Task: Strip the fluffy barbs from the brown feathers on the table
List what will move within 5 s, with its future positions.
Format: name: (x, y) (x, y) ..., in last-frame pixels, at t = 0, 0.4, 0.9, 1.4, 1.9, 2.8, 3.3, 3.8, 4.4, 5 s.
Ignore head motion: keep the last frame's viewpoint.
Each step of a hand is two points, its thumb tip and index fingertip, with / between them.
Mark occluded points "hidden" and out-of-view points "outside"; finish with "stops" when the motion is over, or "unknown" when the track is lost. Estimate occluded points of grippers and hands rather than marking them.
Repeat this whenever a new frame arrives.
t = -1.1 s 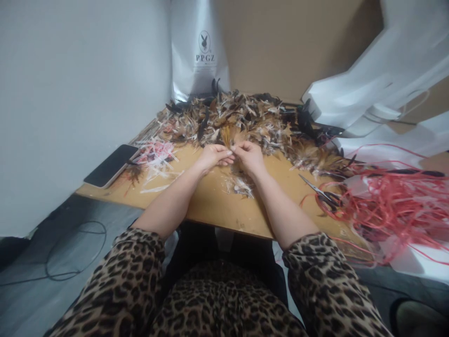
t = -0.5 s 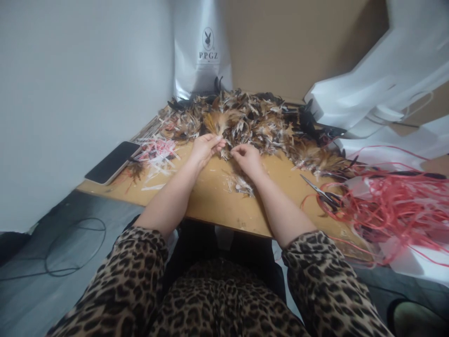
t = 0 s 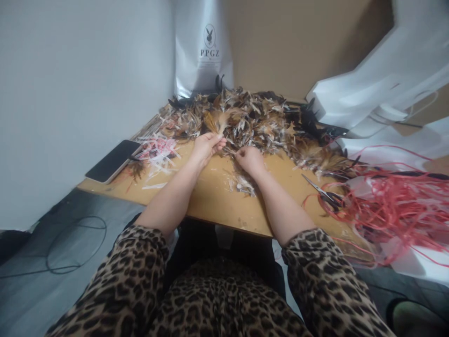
bunch of brown feathers: (217, 124) (218, 125) (222, 128) (224, 128) (226, 128) (229, 130) (226, 128) (232, 133) (229, 131) (229, 130)
left hand: (224, 134)/(222, 138) (224, 136)/(222, 139) (227, 139)/(225, 142) (228, 140)/(226, 144) (230, 140)/(227, 143) (232, 144)/(231, 145) (231, 140)/(228, 143) (235, 148)/(233, 150) (233, 145)/(232, 146) (233, 144)/(231, 145)
right hand: (237, 154)/(236, 157) (242, 150)/(242, 150) (254, 144)/(253, 141) (257, 154)/(255, 155) (250, 147)/(252, 150) (240, 150)/(241, 150) (241, 146)/(242, 146) (236, 148)/(238, 149) (237, 150)/(239, 150) (236, 150)/(236, 144)

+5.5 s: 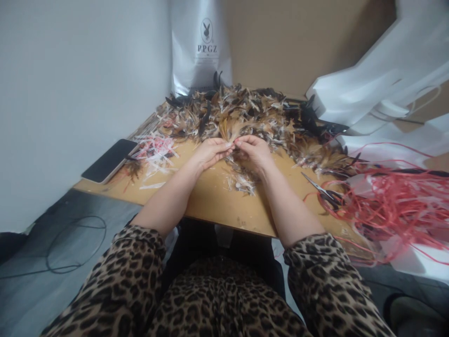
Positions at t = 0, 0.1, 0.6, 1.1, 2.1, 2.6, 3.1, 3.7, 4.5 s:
bunch of brown feathers: (229, 130) (229, 130) (229, 130) (226, 127) (226, 127) (227, 128) (227, 128) (223, 123) (226, 127)
right hand: (235, 142)/(237, 142) (236, 142)/(239, 142) (238, 140)/(243, 142) (236, 143)/(240, 145) (245, 138)/(247, 139) (240, 139)/(244, 141) (243, 137)/(247, 139) (240, 140)/(244, 141) (238, 140)/(246, 142)

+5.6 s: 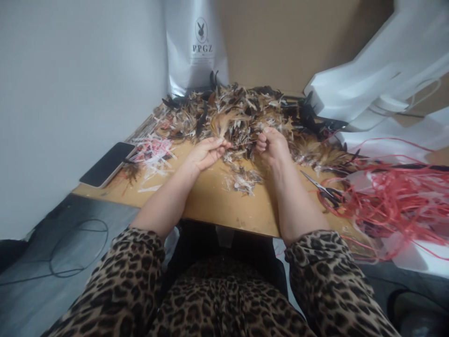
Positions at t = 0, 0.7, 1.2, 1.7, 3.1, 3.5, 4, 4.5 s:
bunch of brown feathers: (222, 125) (205, 117) (205, 117) (213, 119) (224, 129) (224, 131) (227, 133) (216, 125)
left hand: (223, 141)/(222, 141) (207, 131)/(207, 130) (208, 131)/(207, 131) (211, 135)/(211, 136) (227, 144)/(226, 144) (227, 145)/(226, 144) (229, 148)/(228, 148) (222, 137)/(220, 139)
right hand: (261, 126)/(269, 132) (242, 156)/(244, 156) (223, 152)/(225, 156) (220, 153)/(222, 147) (231, 137)/(233, 139) (229, 140)/(232, 142) (229, 140)/(234, 144) (233, 156)/(234, 159)

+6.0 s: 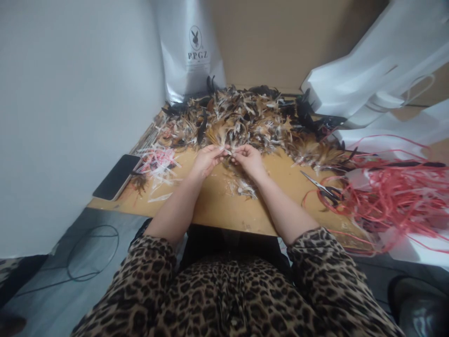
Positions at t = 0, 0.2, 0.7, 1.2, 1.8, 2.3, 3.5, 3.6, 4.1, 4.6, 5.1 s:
bunch of brown feathers: (220, 137) (218, 135) (224, 134) (226, 139) (229, 141) (229, 140) (212, 129) (212, 130) (213, 133) (226, 141) (224, 136)
left hand: (225, 147)/(225, 148) (224, 146)/(222, 148) (229, 149)/(227, 152) (231, 151)/(229, 154) (234, 155)/(231, 158) (235, 156)/(232, 159) (223, 144)/(222, 148) (222, 143)/(221, 148) (224, 146)/(223, 148) (231, 155)/(231, 154) (232, 151)/(230, 154)
right hand: (232, 154)/(236, 151) (241, 151)/(244, 142) (229, 158)/(231, 159) (236, 149)/(241, 153) (232, 151)/(236, 153) (233, 151)/(237, 154) (238, 154)/(238, 155) (237, 158)/(237, 159) (236, 154)/(237, 156) (235, 151)/(237, 152) (235, 148)/(235, 152)

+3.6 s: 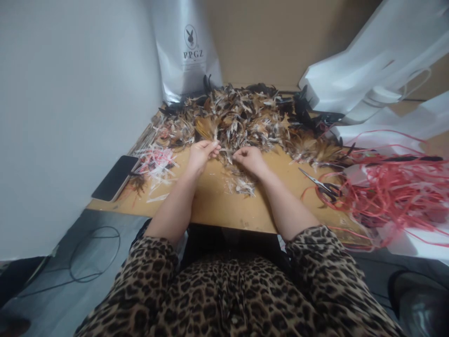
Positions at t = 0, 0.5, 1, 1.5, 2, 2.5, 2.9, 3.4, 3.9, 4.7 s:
bunch of brown feathers: (208, 129) (210, 132) (223, 140) (220, 135) (224, 140) (225, 139) (226, 140) (223, 140) (223, 139) (232, 142)
left hand: (219, 142)/(218, 147) (221, 144)/(220, 147) (228, 154)/(228, 152) (229, 150)/(227, 153) (230, 153)/(229, 155) (232, 155)/(230, 158) (233, 156)/(232, 158) (228, 152)/(228, 153) (230, 153)/(228, 155) (234, 159)/(232, 160)
right hand: (234, 156)/(235, 158) (233, 153)/(235, 154) (232, 149)/(234, 150) (231, 146)/(232, 151) (231, 148)/(235, 153) (229, 149)/(233, 153) (229, 150)/(234, 154) (227, 156)/(228, 144) (229, 156)/(229, 144) unknown

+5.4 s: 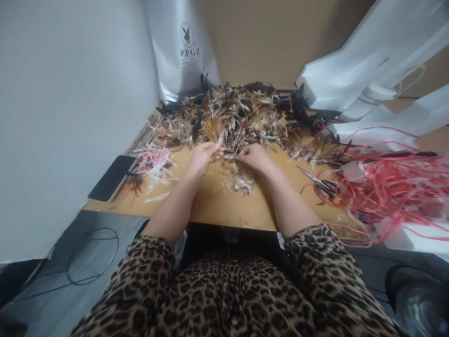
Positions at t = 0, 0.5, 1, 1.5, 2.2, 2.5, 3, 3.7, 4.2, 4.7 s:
bunch of brown feathers: (214, 131) (216, 133) (223, 138) (223, 134) (224, 138) (224, 138) (226, 137) (218, 135) (222, 139) (223, 140)
left hand: (222, 143)/(221, 148) (223, 145)/(222, 148) (225, 153)/(228, 150) (228, 150)/(229, 151) (227, 151)/(228, 151) (229, 151)/(228, 153) (230, 151)/(229, 155) (224, 147)/(223, 149) (226, 152)/(227, 150) (225, 153)/(227, 150)
right hand: (238, 158)/(240, 161) (240, 162)/(239, 163) (232, 146)/(233, 147) (232, 143)/(234, 151) (229, 146)/(231, 148) (228, 147)/(230, 148) (229, 146)/(232, 149) (245, 152)/(244, 155) (232, 148)/(234, 146) (230, 151)/(231, 149)

